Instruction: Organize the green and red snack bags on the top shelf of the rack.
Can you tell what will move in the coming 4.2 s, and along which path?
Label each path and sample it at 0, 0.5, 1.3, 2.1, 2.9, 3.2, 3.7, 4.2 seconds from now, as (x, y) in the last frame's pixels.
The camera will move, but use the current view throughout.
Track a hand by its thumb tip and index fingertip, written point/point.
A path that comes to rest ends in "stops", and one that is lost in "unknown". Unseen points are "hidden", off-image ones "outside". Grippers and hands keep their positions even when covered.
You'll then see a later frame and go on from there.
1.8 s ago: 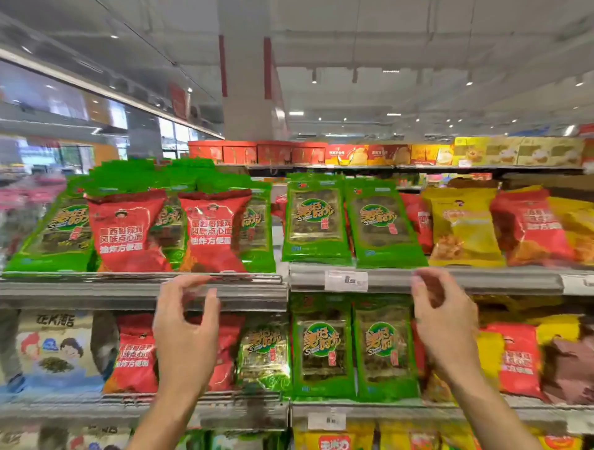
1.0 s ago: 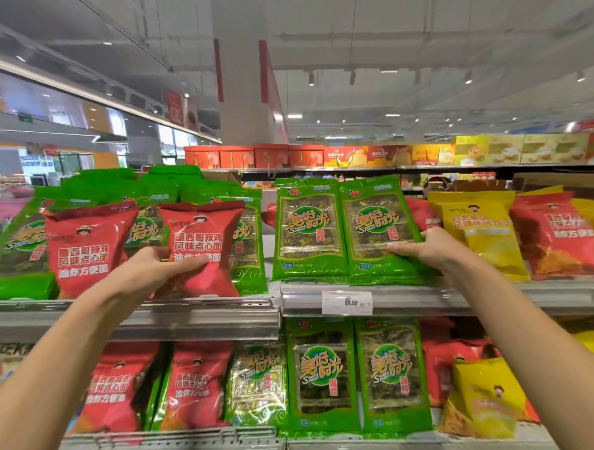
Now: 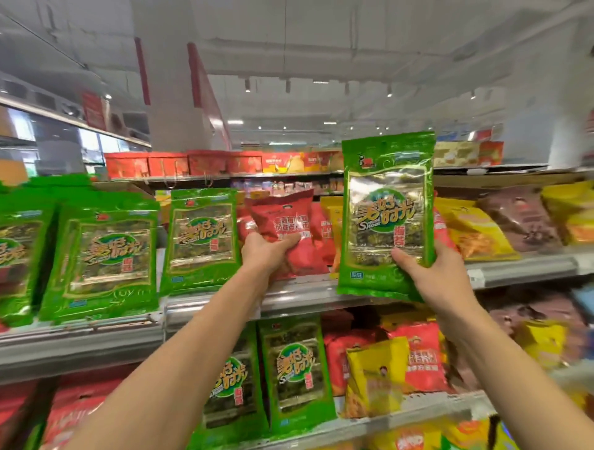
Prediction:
red noodle snack bag: (288, 232) (299, 233) (315, 236) stops
red noodle snack bag: outside outside outside outside outside outside (93, 221) (228, 239)
green seaweed pack: (385, 215) (304, 214) (103, 253) (110, 255) stops
green seaweed pack: (200, 239) (200, 239) (200, 239) (200, 239) (200, 240) (202, 241) (245, 186) (300, 222)
left hand: (301, 234)/(284, 238) (205, 259)/(209, 260) outside outside outside outside (106, 241)/(93, 233) (233, 245)/(219, 249)
right hand: (391, 248)/(399, 242) (302, 252)/(311, 241) (81, 277)/(135, 274) (113, 293)/(138, 289) (199, 253)/(243, 246) (192, 256)/(227, 253) (237, 221)/(262, 208) (295, 257)/(312, 241)

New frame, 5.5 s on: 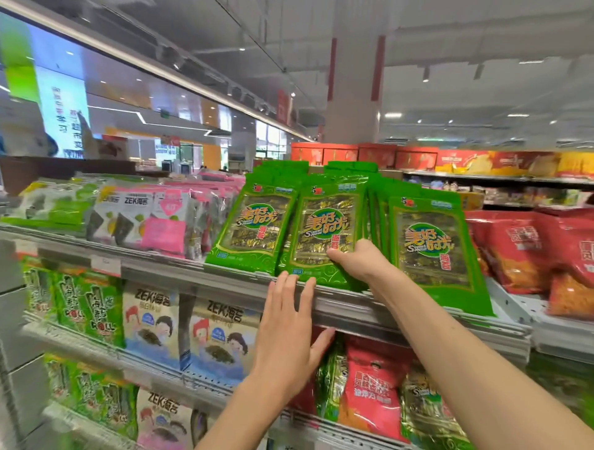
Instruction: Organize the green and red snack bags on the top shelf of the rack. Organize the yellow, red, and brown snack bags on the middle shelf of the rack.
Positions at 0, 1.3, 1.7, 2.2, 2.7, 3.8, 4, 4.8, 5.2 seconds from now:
green seaweed pack: (327, 232) (390, 237) (390, 237) (390, 237) (390, 237) (390, 237) (390, 237) hidden hidden
left hand: (333, 323)/(308, 277) outside outside outside outside outside outside outside outside
right hand: (328, 248)/(348, 257) outside outside outside outside outside outside outside outside

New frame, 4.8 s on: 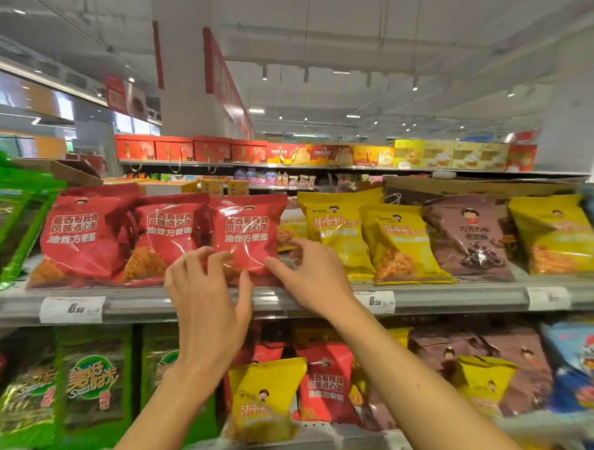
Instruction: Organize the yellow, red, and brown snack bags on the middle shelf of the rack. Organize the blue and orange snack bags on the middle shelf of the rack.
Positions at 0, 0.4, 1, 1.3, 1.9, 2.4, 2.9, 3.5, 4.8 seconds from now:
red noodle snack bag: (247, 237) (225, 237) (225, 237) (225, 237) (225, 237) (225, 237) (225, 237) (225, 237) hidden
brown chocolate snack bag: (469, 237) (469, 237) (476, 237) (457, 237) (467, 225) (553, 232) (557, 236) stops
yellow snack bag: (552, 234) (552, 234) (552, 234) (556, 236) (549, 231) outside outside (457, 236) (475, 241)
left hand: (241, 273)/(227, 259) (423, 275)/(419, 273) (514, 246)/(469, 231) (495, 251)/(458, 241) (516, 242)/(472, 222) outside/(564, 236) (554, 237)/(532, 238) (487, 302)/(474, 280) outside
right hand: (261, 257)/(282, 247) (476, 271)/(471, 274) outside (579, 246)/outside (559, 249)/(556, 237) outside outside (465, 246)/(458, 245) outside

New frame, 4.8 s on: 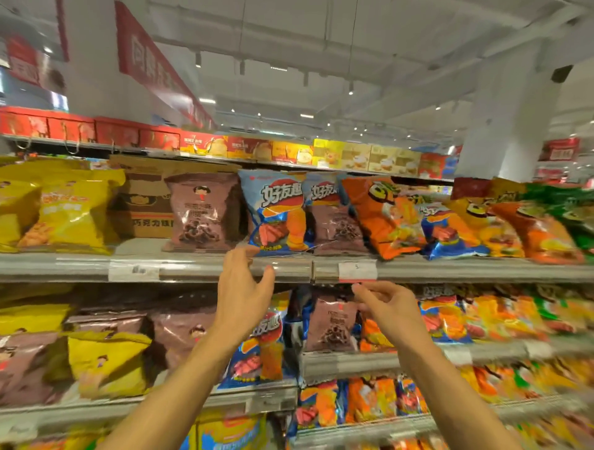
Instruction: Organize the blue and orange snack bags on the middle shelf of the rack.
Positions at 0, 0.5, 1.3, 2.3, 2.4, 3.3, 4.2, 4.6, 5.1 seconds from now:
blue chip bag: (277, 212) (279, 211) (276, 212) (332, 212) (331, 211) (346, 217) stops
brown chocolate snack bag: (336, 229) (336, 229) (331, 229) (388, 211) (384, 211) (269, 219) (261, 222) stops
left hand: (269, 266)/(258, 250) (278, 230)/(257, 219) (287, 225)/(278, 222) (344, 236)/(340, 232) (344, 236)/(343, 231) (237, 260)/(230, 250) (384, 240)/(383, 235) (413, 227)/(384, 226) (423, 216)/(373, 229)
right hand: (353, 287)/(358, 289) (353, 232)/(368, 227) (321, 231)/(333, 232) (376, 215)/(397, 208) (373, 216)/(395, 211) (251, 226)/(294, 222) (416, 244)/(417, 246) (472, 243)/(473, 247) (446, 224)/(449, 235)

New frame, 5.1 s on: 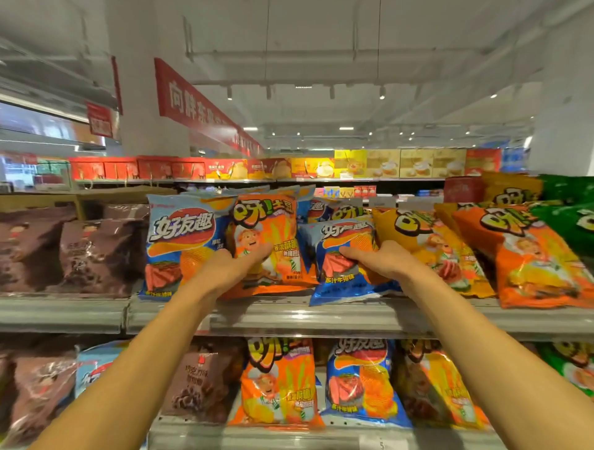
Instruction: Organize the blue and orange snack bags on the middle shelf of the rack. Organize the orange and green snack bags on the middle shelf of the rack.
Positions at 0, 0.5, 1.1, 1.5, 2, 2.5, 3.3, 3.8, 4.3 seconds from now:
orange potato stick bag: (267, 243) (264, 243) (265, 243) (282, 242) (357, 244) (369, 248) stops
blue chip bag: (346, 258) (345, 254) (351, 249) (376, 218) (446, 245) (310, 223) (258, 246) (255, 249) (255, 249)
left hand: (271, 241)/(240, 257) (270, 250)/(240, 266) (267, 250)/(249, 260) (289, 249)/(268, 255) (386, 259)/(360, 259) (235, 306)/(228, 304) (243, 328)/(224, 293) (329, 309)/(326, 292) (473, 244)/(439, 245)
right hand: (338, 247)/(358, 262) (330, 256)/(347, 258) (343, 257)/(351, 238) (367, 226)/(379, 221) (425, 260)/(437, 259) (289, 240)/(320, 225) (231, 256)/(285, 250) (358, 270)/(361, 261) (583, 254)/(587, 245)

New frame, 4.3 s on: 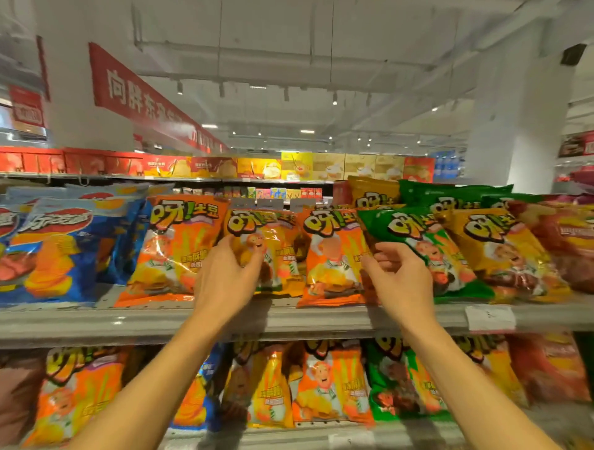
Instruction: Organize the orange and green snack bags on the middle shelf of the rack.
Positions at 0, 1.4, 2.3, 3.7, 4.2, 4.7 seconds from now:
yellow potato stick bag: (263, 249) (288, 236) (369, 247) stops
orange potato stick bag: (336, 255) (385, 219) (316, 216) (236, 253) stops
green potato stick bag: (429, 252) (429, 252) (429, 252) (429, 252) (410, 255) (401, 255)
yellow potato stick bag: (506, 253) (506, 253) (506, 253) (506, 253) (472, 257) (471, 257)
left hand: (264, 245)/(245, 246) (294, 247)/(277, 245) (226, 271)/(231, 288) (351, 302)/(336, 292) (460, 250)/(408, 245) (473, 254)/(399, 256)
right hand: (362, 255)/(375, 246) (380, 228)/(389, 222) (304, 231)/(328, 216) (395, 259)/(392, 263) (531, 249)/(538, 238) (530, 251)/(493, 257)

